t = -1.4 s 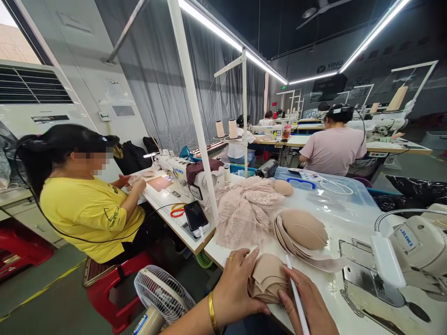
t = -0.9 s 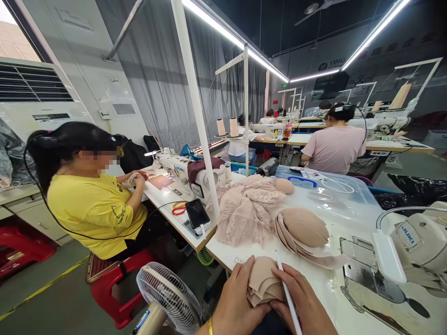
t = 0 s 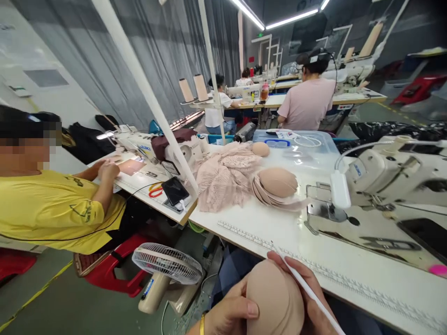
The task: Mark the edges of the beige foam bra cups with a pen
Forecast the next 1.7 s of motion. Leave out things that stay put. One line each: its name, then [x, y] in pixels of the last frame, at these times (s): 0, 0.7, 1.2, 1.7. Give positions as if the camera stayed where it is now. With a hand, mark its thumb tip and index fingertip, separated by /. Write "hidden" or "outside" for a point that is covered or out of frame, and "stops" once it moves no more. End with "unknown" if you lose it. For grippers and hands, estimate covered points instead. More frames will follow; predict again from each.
stack of beige foam bra cups: [274, 300] outside outside outside
white pen with pink end: [309, 291] [331, 318] [335, 320] [335, 324]
left hand: [256, 312]/[275, 275] [265, 292]/[275, 290] [270, 297]/[280, 289] [261, 275]/[291, 295]
right hand: [313, 294]/[285, 262] [317, 298]/[303, 280] [318, 299]/[305, 283] [314, 306]/[301, 281]

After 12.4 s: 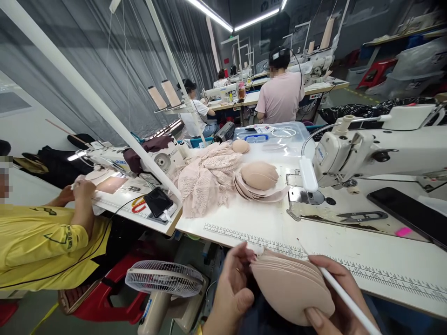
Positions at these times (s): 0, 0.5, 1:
stack of beige foam bra cups: [292, 287] [265, 285] [262, 291]
left hand: [243, 299]/[247, 246] [237, 286]/[264, 261] [234, 292]/[253, 261]

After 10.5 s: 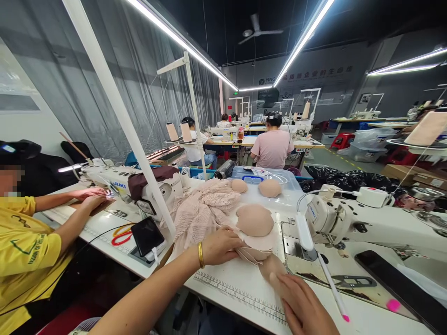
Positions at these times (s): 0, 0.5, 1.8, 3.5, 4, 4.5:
small bunch of beige foam bra cups: [253, 253] [251, 255] [250, 262] [242, 283] [251, 275] [260, 264]
single beige foam bra cup: [275, 272] hidden hidden hidden hidden [293, 287]
left hand: [236, 256]/[240, 252] [238, 258]/[241, 252] [230, 259]/[227, 262] [221, 279]/[222, 283] [228, 286]/[243, 260] [244, 271]/[247, 274]
right hand: [284, 296]/[275, 274] [263, 265]/[260, 264] [270, 276]/[267, 281] unknown

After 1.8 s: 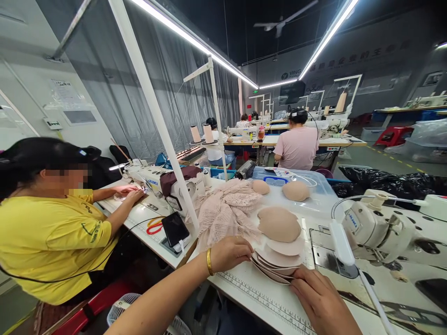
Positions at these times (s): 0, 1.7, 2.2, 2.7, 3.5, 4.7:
loose pile of beige foam bra cups: [279, 224] [279, 224] [279, 224] [279, 224] [277, 224] [283, 243]
small bunch of beige foam bra cups: [275, 264] [268, 284] [277, 278] [287, 268] [260, 254] [260, 254]
single beige foam bra cup: hidden hidden hidden [330, 298] [319, 288] [319, 288]
left hand: [251, 259]/[248, 261] [242, 276]/[244, 281] [249, 285]/[265, 262] [267, 273]/[270, 277] [267, 240]/[267, 214] [266, 245]/[262, 240]

